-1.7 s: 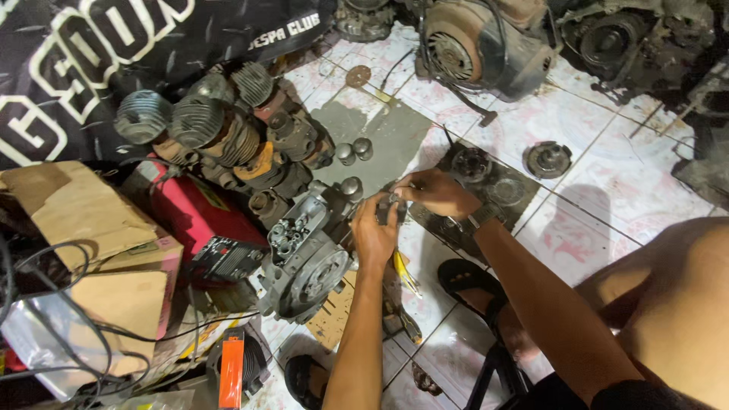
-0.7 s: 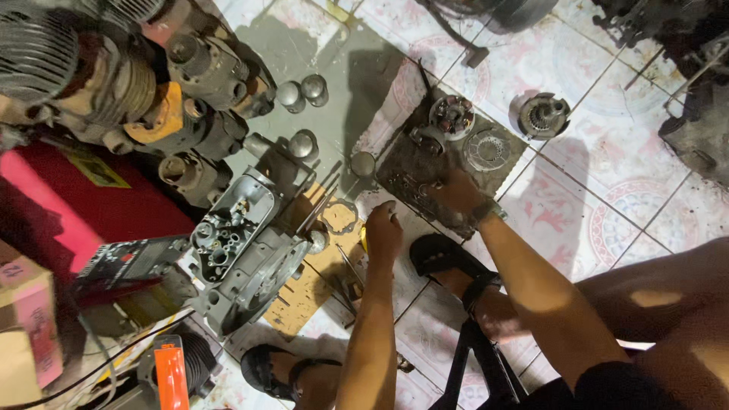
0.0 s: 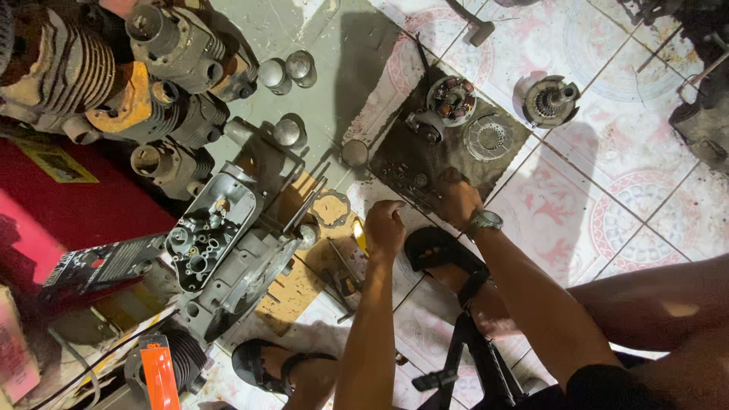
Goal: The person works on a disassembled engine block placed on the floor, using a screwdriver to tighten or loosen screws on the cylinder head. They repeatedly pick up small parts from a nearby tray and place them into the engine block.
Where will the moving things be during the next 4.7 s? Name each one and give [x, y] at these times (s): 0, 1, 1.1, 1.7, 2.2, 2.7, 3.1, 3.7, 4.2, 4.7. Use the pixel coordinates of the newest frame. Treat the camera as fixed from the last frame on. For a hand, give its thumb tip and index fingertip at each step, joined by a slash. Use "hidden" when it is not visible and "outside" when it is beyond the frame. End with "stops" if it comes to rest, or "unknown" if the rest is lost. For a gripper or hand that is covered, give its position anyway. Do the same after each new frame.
left hand: [395, 214]/[403, 204] [405, 209]/[410, 204] [404, 209]/[410, 204] [392, 221]/[394, 211] [385, 223]/[388, 211] [389, 222]/[392, 209] [399, 219]/[406, 207] [430, 220]/[426, 203] [422, 217]/[424, 212] [427, 206]/[418, 191]
right hand: [431, 192]/[439, 197] [423, 194]/[435, 192] [423, 195]/[435, 193] [421, 190]/[432, 191] [426, 198]/[436, 193] [431, 190]/[438, 199] [434, 195]/[442, 206] [430, 187]/[438, 190] [427, 195]/[438, 197] [423, 187]/[429, 183]

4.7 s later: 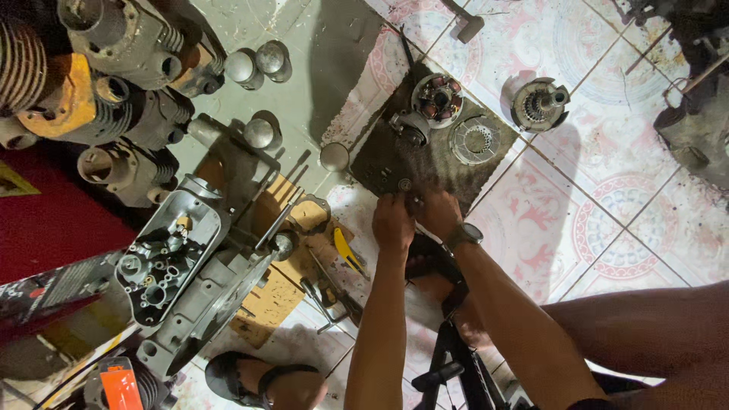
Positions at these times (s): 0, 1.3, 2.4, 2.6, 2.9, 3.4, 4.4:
small silver wrench: hidden hidden [350, 257] [333, 311] outside outside [268, 311]
left hand: [411, 214]/[401, 197] [418, 218]/[393, 196] [361, 224]/[360, 219] [342, 248]/[355, 230] [308, 299]/[320, 294] [275, 366]/[278, 348] [63, 358]/[71, 336]
right hand: [407, 196]/[413, 191] [415, 199]/[435, 205] [387, 170]/[378, 161] [340, 191]/[323, 170] [274, 246]/[270, 225] [227, 314]/[241, 302] [311, 260]/[310, 266]

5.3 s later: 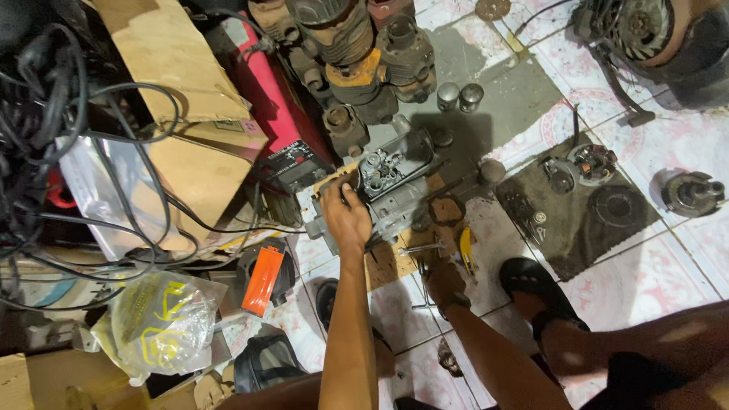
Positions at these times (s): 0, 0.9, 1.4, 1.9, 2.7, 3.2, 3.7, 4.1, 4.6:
yellow and black handled screwdriver: [426, 269] [463, 198] [414, 166] [392, 135] [382, 143] [373, 147] stops
left hand: [345, 187]/[347, 178] [344, 189]/[346, 178] [362, 183]/[361, 171] [373, 180]/[370, 181] [350, 188]/[361, 177] stops
right hand: [423, 273]/[449, 259] [452, 192]/[460, 189] [397, 173]/[393, 167] [370, 155]/[386, 119] [370, 154]/[384, 113] [363, 159]/[372, 120] [360, 164]/[368, 129] [356, 168]/[359, 136] [365, 162]/[369, 134]

